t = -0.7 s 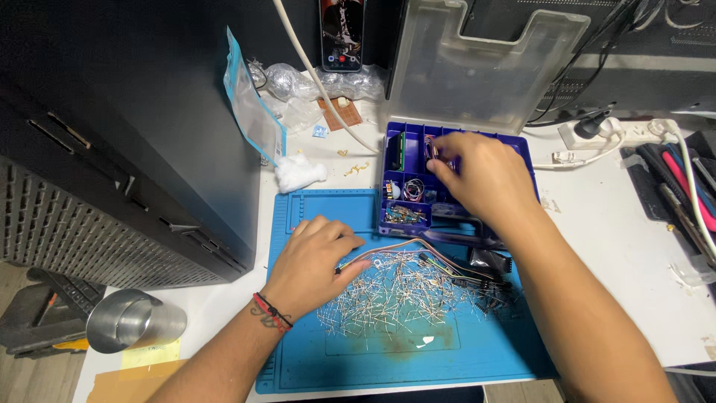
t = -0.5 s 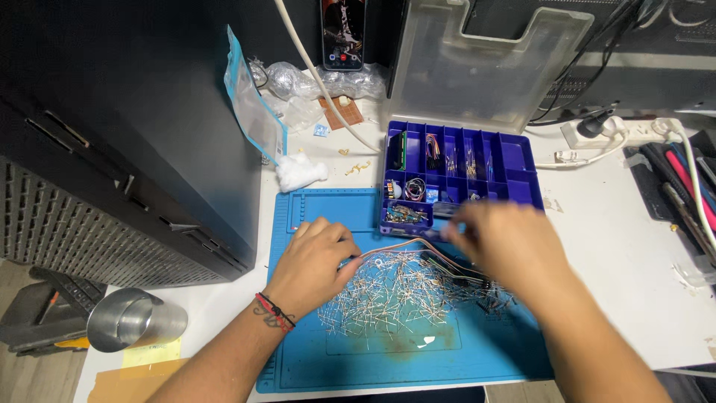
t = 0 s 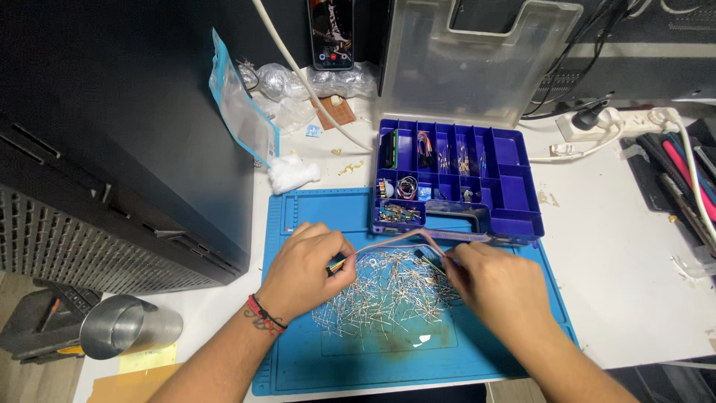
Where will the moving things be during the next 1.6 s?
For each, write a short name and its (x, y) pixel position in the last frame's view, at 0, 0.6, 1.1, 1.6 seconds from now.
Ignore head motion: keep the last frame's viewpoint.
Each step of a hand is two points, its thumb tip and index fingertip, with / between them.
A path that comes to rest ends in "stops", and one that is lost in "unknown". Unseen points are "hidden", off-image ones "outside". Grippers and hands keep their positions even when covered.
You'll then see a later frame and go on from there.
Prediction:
rainbow ribbon cable: (412, 234) (394, 224) (397, 250) (362, 258)
left hand: (349, 257)/(345, 260) (357, 255)/(352, 250) (370, 265)/(371, 243) (342, 238)/(351, 239)
right hand: (448, 264)/(460, 266) (395, 251)/(403, 187) (397, 248)/(412, 242) (362, 292)/(367, 273)

